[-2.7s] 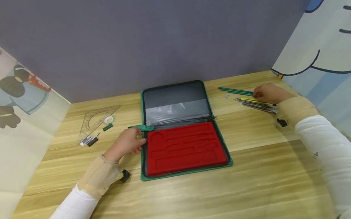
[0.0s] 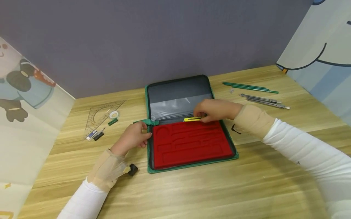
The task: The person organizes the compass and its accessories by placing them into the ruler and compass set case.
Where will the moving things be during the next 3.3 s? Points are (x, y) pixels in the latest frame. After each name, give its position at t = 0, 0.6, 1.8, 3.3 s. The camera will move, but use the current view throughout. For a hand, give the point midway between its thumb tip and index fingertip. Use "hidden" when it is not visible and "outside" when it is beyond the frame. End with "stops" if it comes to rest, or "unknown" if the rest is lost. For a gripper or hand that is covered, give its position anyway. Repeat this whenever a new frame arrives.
yellow utility knife: (199, 119) (191, 125) (194, 125) (196, 124)
right hand: (200, 120) (193, 127) (194, 127) (224, 85)

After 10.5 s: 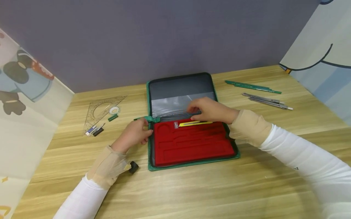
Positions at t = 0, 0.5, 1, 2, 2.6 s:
silver metal compass: (270, 103) (270, 103) (270, 103) (270, 103) (263, 101)
right hand: (191, 117) (209, 116) (235, 107) (268, 102) (269, 103)

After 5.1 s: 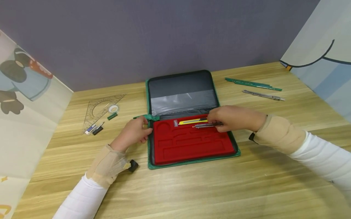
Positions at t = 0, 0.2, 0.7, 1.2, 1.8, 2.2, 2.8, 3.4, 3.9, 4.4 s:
silver metal compass: (214, 125) (209, 128) (200, 132) (196, 133) (195, 134) (195, 134) stops
right hand: (217, 127) (212, 130) (205, 134) (200, 135) (198, 135) (199, 135) (202, 134) (206, 133) (210, 130) (238, 111)

